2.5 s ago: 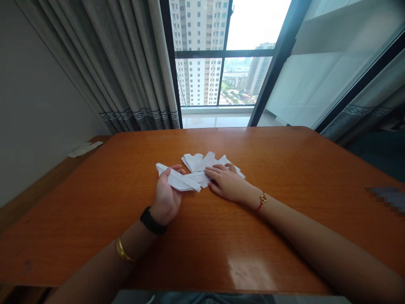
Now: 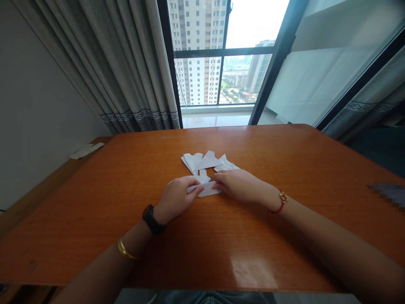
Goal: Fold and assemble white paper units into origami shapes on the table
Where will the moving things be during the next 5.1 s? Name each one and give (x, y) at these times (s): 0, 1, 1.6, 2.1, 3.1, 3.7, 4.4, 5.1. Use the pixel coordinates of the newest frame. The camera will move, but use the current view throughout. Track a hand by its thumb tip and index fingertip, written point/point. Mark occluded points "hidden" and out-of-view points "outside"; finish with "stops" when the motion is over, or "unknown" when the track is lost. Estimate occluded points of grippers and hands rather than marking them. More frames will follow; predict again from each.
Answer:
stack of white paper boats: (206, 189) (242, 136) (252, 138) (252, 137) (258, 136) stops
stack of folded paper squares: (228, 167) (228, 167) (228, 167) (228, 167) (224, 176) (205, 180) (205, 184) (201, 186)
left hand: (204, 187)/(202, 191) (185, 169)/(192, 172) (189, 174)/(196, 177) (190, 175)/(197, 178) (211, 184)/(211, 181) (199, 175)/(203, 172) (201, 180)/(203, 172) (198, 181)/(200, 174)
right hand: (215, 185)/(220, 187) (252, 137)/(249, 138) (260, 140)/(261, 141) (258, 142)/(258, 139) (224, 174)/(226, 168) (229, 163)/(227, 165) (222, 172)/(233, 165) (233, 159)/(232, 160)

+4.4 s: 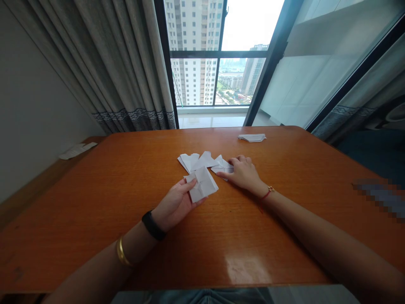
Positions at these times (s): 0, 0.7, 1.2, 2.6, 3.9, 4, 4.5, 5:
stack of folded paper squares: (202, 184) (199, 186) (199, 190) (206, 178) (258, 149) stops
left hand: (198, 180)/(200, 173) (195, 181)/(196, 175) (196, 177)/(201, 174) (202, 185)/(203, 189) (210, 193)/(210, 192) stops
right hand: (218, 172)/(229, 165) (229, 160)/(228, 160) (217, 190)/(202, 189) (210, 184)/(209, 185) (252, 152)/(257, 145) (254, 152)/(258, 145) (255, 153)/(257, 148) (252, 152)/(254, 147)

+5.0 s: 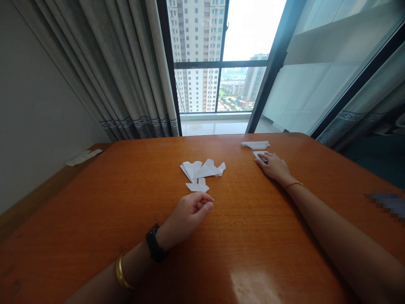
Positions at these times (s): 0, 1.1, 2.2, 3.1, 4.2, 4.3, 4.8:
stack of white paper hearts: (192, 170) (192, 170) (180, 178) (191, 181) (204, 188) (196, 184) (194, 183)
left hand: (213, 204)/(214, 205) (209, 193)/(207, 198) (183, 181)/(182, 172) (193, 186)/(193, 178) (207, 194)/(208, 184) (200, 191)/(201, 179) (200, 188)/(199, 177)
right hand: (256, 159)/(257, 155) (213, 174)/(206, 171) (212, 160)/(211, 163) (222, 186)/(230, 194) (218, 186)/(224, 188) (222, 185)/(229, 182) (225, 179)/(226, 184)

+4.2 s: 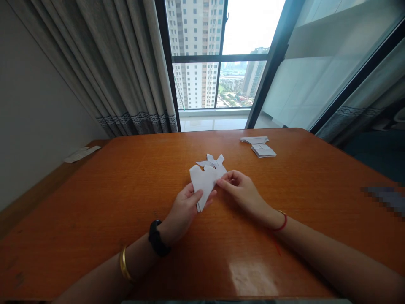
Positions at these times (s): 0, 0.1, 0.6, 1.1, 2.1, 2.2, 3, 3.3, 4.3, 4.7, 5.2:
stack of white paper hearts: (202, 183) (195, 179) (192, 178) (208, 180) (212, 189) (212, 189) (212, 192) (214, 189) (260, 170) (272, 165) (278, 164)
left hand: (206, 189)/(207, 179) (199, 186)/(200, 174) (199, 183)/(197, 172) (212, 193)/(214, 186) (199, 196)/(204, 192) (198, 195)/(205, 195) (197, 195)/(201, 199) (203, 197)/(204, 194) (209, 200)/(204, 185) (209, 202)/(205, 188) (209, 204)/(207, 195)
right hand: (216, 181)/(222, 183) (221, 180)/(228, 177) (224, 174)/(224, 178) (210, 189)/(219, 195) (217, 190)/(219, 193) (217, 190)/(218, 192) (221, 192)/(215, 193) (219, 187)/(218, 190) unknown

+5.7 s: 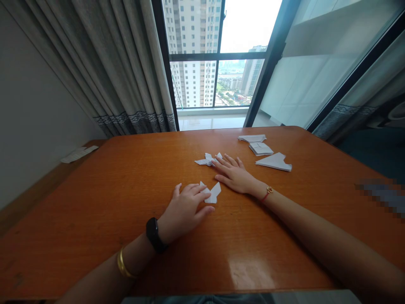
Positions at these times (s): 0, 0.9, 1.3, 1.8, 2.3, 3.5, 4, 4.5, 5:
stack of white paper butterflies: (211, 193) (214, 177) (199, 178) (194, 178) (206, 183) (209, 188) (209, 185) (208, 191) (211, 192)
left hand: (211, 208)/(212, 197) (208, 196)/(207, 183) (203, 186)/(198, 189) (198, 183)/(196, 180) (207, 190)/(208, 184) (211, 192)/(209, 189) (206, 191)/(205, 188) (204, 197)/(207, 190) (208, 197)/(204, 204)
right hand: (215, 176)/(211, 163) (218, 180)/(216, 175) (220, 182)/(218, 171) (226, 180)/(228, 171) (209, 188)/(214, 188) (214, 192)/(215, 184) (212, 187)/(215, 189) (212, 194)/(211, 196) (208, 196)/(209, 195)

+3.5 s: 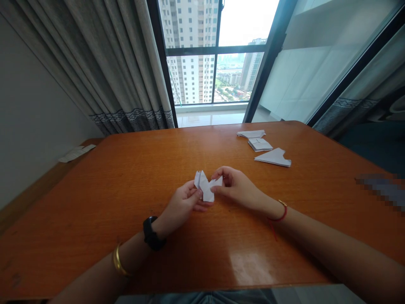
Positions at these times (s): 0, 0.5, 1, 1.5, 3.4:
stack of white paper butterflies: (207, 186) (207, 183) (206, 189) (209, 190) (280, 176)
left hand: (209, 190)/(208, 186) (204, 189)/(203, 186) (202, 194)/(206, 188) (206, 194)/(203, 201) unknown
right hand: (213, 189)/(213, 181) (210, 184)/(213, 186) (210, 191)/(210, 193) (206, 193)/(208, 192) (220, 201)/(219, 202)

